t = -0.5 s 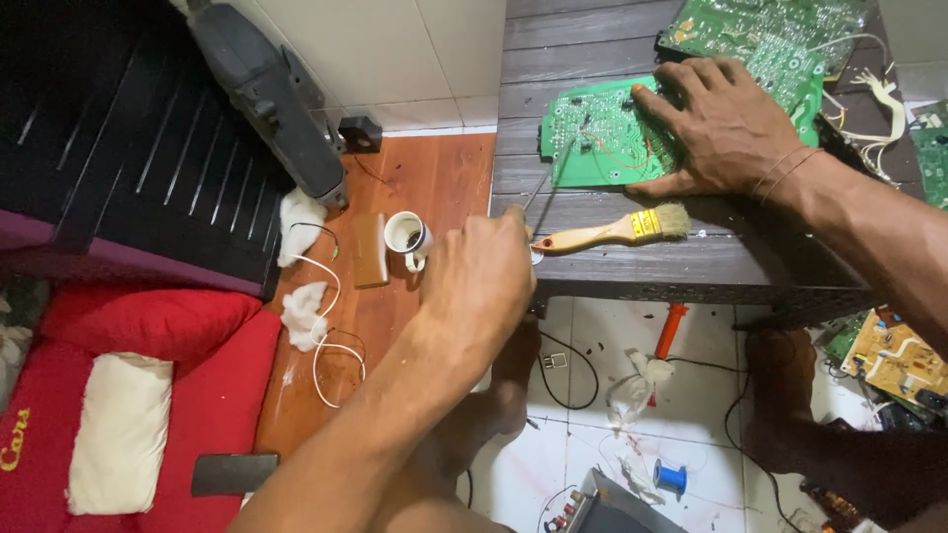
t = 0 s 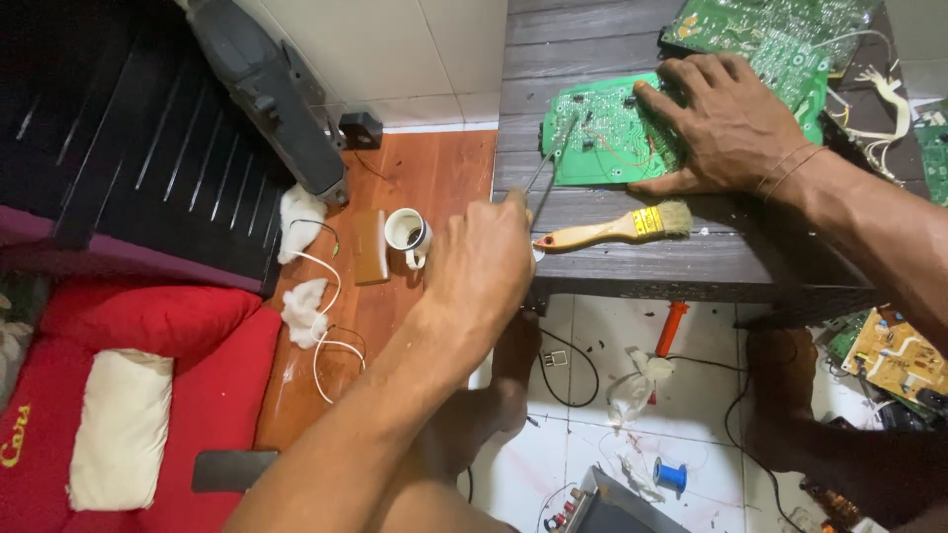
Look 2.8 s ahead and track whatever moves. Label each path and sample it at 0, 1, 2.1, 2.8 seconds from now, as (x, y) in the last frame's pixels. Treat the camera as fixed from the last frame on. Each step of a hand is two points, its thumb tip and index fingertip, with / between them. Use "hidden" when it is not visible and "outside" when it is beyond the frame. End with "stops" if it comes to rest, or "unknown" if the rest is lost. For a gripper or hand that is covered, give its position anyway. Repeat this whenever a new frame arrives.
left hand: (517, 219)/(509, 224) (516, 214)/(510, 222) (511, 250)/(516, 248) (523, 248)/(523, 252)

